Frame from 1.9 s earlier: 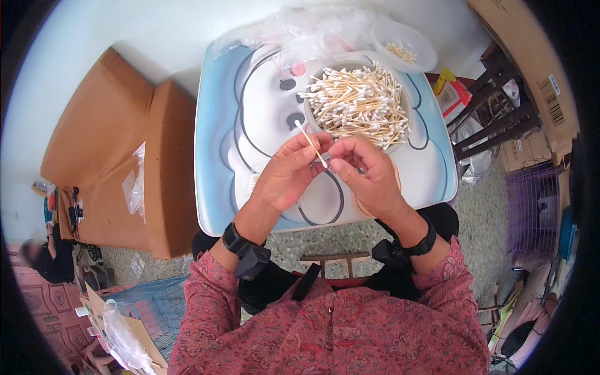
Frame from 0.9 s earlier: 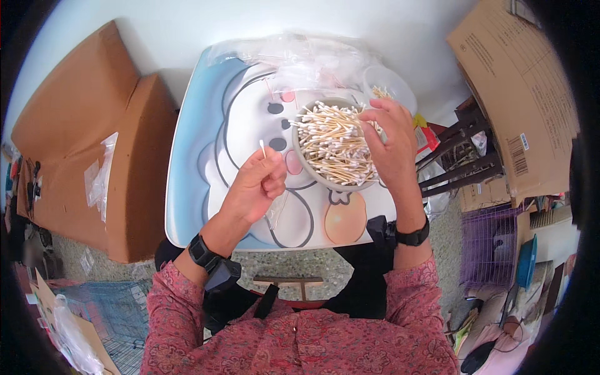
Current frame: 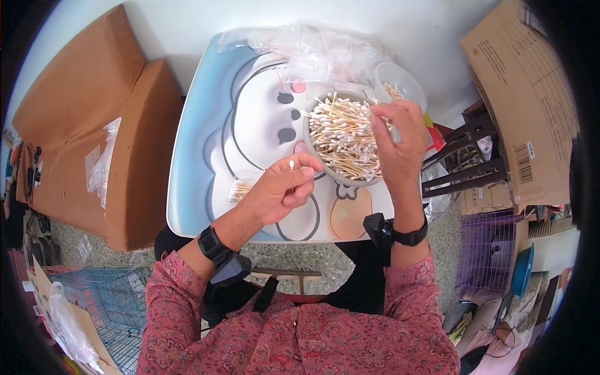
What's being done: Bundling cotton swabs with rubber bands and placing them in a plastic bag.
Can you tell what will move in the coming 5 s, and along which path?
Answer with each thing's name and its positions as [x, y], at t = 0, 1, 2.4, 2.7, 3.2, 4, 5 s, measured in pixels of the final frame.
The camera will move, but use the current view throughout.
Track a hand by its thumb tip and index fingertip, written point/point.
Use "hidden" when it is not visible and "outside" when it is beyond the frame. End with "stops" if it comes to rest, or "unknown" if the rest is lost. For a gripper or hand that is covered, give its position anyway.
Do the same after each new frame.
wooden cotton swab: [292, 172] [275, 170] [271, 166] [278, 161] [290, 182] [292, 205] [285, 197]
wooden cotton swab: [373, 112] [304, 170] [291, 170] [289, 171] [303, 192] [298, 200] hidden
left hand: [307, 167]/[317, 167] [297, 170]/[295, 168] [288, 165]/[288, 167] [287, 158]/[289, 167] [303, 178]/[303, 189] [297, 172]/[319, 198] [303, 186]/[322, 191]
right hand: [375, 120]/[377, 112] [311, 177]/[314, 168] [297, 186]/[300, 179] [306, 177]/[308, 172] [313, 173]/[311, 168] [308, 179]/[311, 175] [371, 130]/[374, 122]

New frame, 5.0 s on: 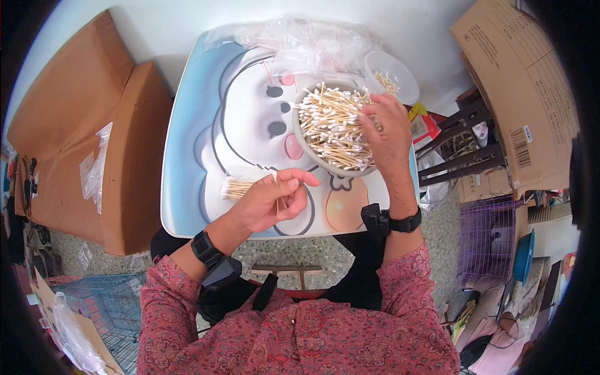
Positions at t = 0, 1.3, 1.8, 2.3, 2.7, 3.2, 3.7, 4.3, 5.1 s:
wooden cotton swab: [278, 191] [252, 168] [252, 169] [250, 168] [247, 168] [249, 170] [254, 173] [265, 175] [281, 194]
wooden cotton swab: hidden [289, 166] [295, 165] [289, 166] [289, 165] [289, 166] [295, 168] [297, 172] [290, 192]
left hand: [296, 179]/[316, 183] [280, 164]/[282, 161] [281, 165]/[282, 162] [280, 167]/[280, 161] [279, 166]/[277, 160] [282, 169]/[278, 162] [284, 172]/[280, 168] [291, 178]/[289, 177] [302, 197]/[309, 203]
right hand: [365, 119]/[367, 112] [303, 174]/[304, 165] [300, 172]/[303, 163] [298, 174]/[300, 166] [300, 174]/[302, 164] [300, 174]/[302, 165] [305, 172]/[306, 163] [303, 171]/[304, 158] [298, 182]/[302, 175]

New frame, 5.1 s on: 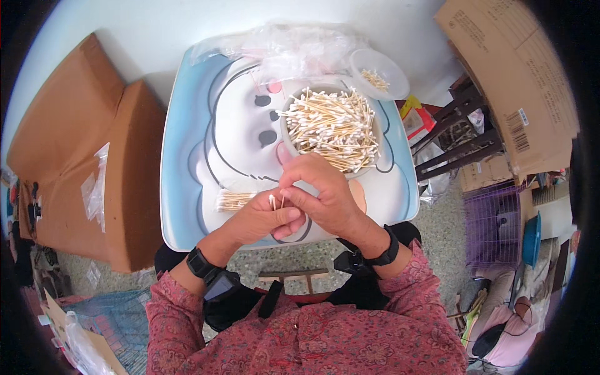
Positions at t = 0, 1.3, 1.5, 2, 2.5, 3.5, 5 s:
wooden cotton swab: [274, 203] [268, 201] [268, 200] [256, 195] [269, 204] [292, 220] [291, 218]
left hand: [295, 205]/[303, 210] [298, 204]/[309, 202] [297, 202]/[308, 200] [287, 194]/[296, 193] [274, 189]/[283, 186] [319, 227]/[327, 228] [315, 225]/[323, 226]
right hand: [289, 191]/[292, 183] [346, 128]/[346, 120] [352, 127]/[353, 119] [359, 137]/[357, 127] [320, 317]/[335, 295] outside outside/[310, 329]

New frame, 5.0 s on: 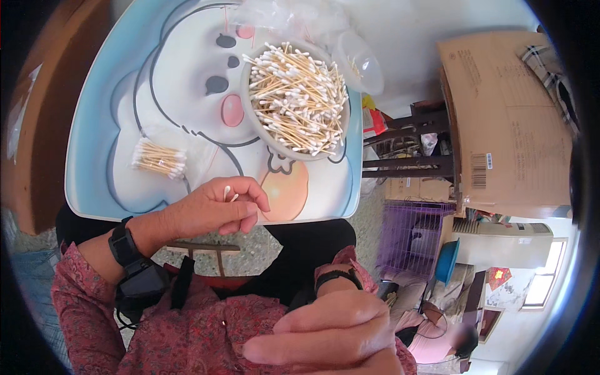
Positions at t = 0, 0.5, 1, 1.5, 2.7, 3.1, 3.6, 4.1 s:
wooden cotton swab: [228, 194] [233, 192] [236, 186] [219, 184] [226, 196] [227, 193] [228, 198] [237, 193]
right hand: outside [353, 183]/[349, 152] outside outside [429, 338]/[415, 336] [431, 356]/[423, 358] [436, 367]/[438, 371] unknown

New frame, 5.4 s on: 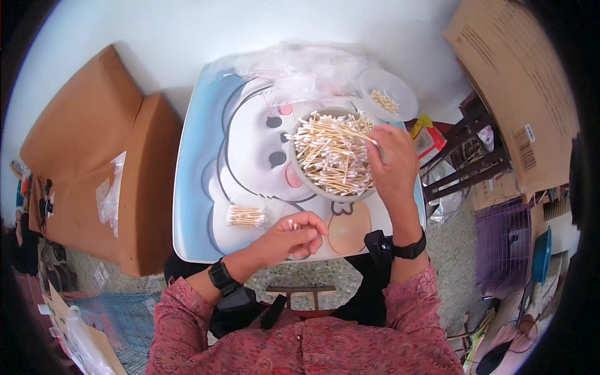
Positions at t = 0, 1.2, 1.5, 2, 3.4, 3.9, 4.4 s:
wooden cotton swab: [292, 225] [259, 192] [274, 186] [262, 197] stops
wooden cotton swab: [362, 136] [305, 188] [317, 179] [301, 191] stops
left hand: [315, 230]/[325, 234] [291, 183]/[289, 181] [304, 181]/[302, 181] [296, 190]/[291, 188] [297, 192]/[293, 187] stops
right hand: [375, 144]/[376, 136] [309, 200]/[313, 192] [323, 182]/[324, 179] [305, 198]/[308, 190] stops

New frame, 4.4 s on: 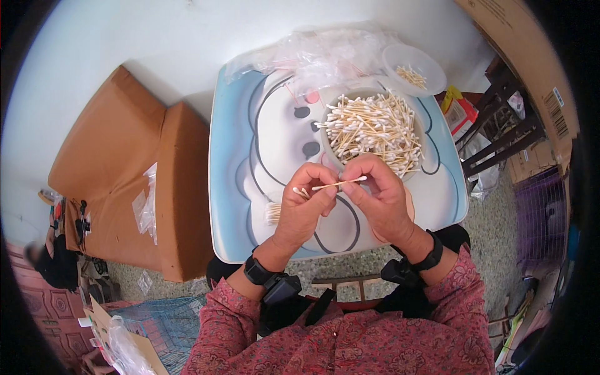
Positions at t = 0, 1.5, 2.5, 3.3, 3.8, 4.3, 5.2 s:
wooden cotton swab: [300, 192] [302, 188] [331, 216] [317, 201] [323, 203] [322, 202] [292, 187]
wooden cotton swab: [338, 183] [338, 182] [340, 217] hidden hidden hidden hidden
wooden cotton swab: hidden hidden hidden hidden hidden [397, 125] [330, 182]
left hand: [333, 187]/[329, 181] [333, 185]/[329, 181] [348, 205]/[359, 209] [339, 188]/[355, 187] [341, 189]/[358, 187] [342, 192]/[355, 191] [323, 180]/[321, 178]
right hand: [345, 187]/[349, 178] [346, 184]/[346, 174] [345, 201]/[337, 194] [400, 138]/[400, 122] [388, 143]/[389, 129] [402, 131]/[407, 122] [353, 186]/[355, 179]

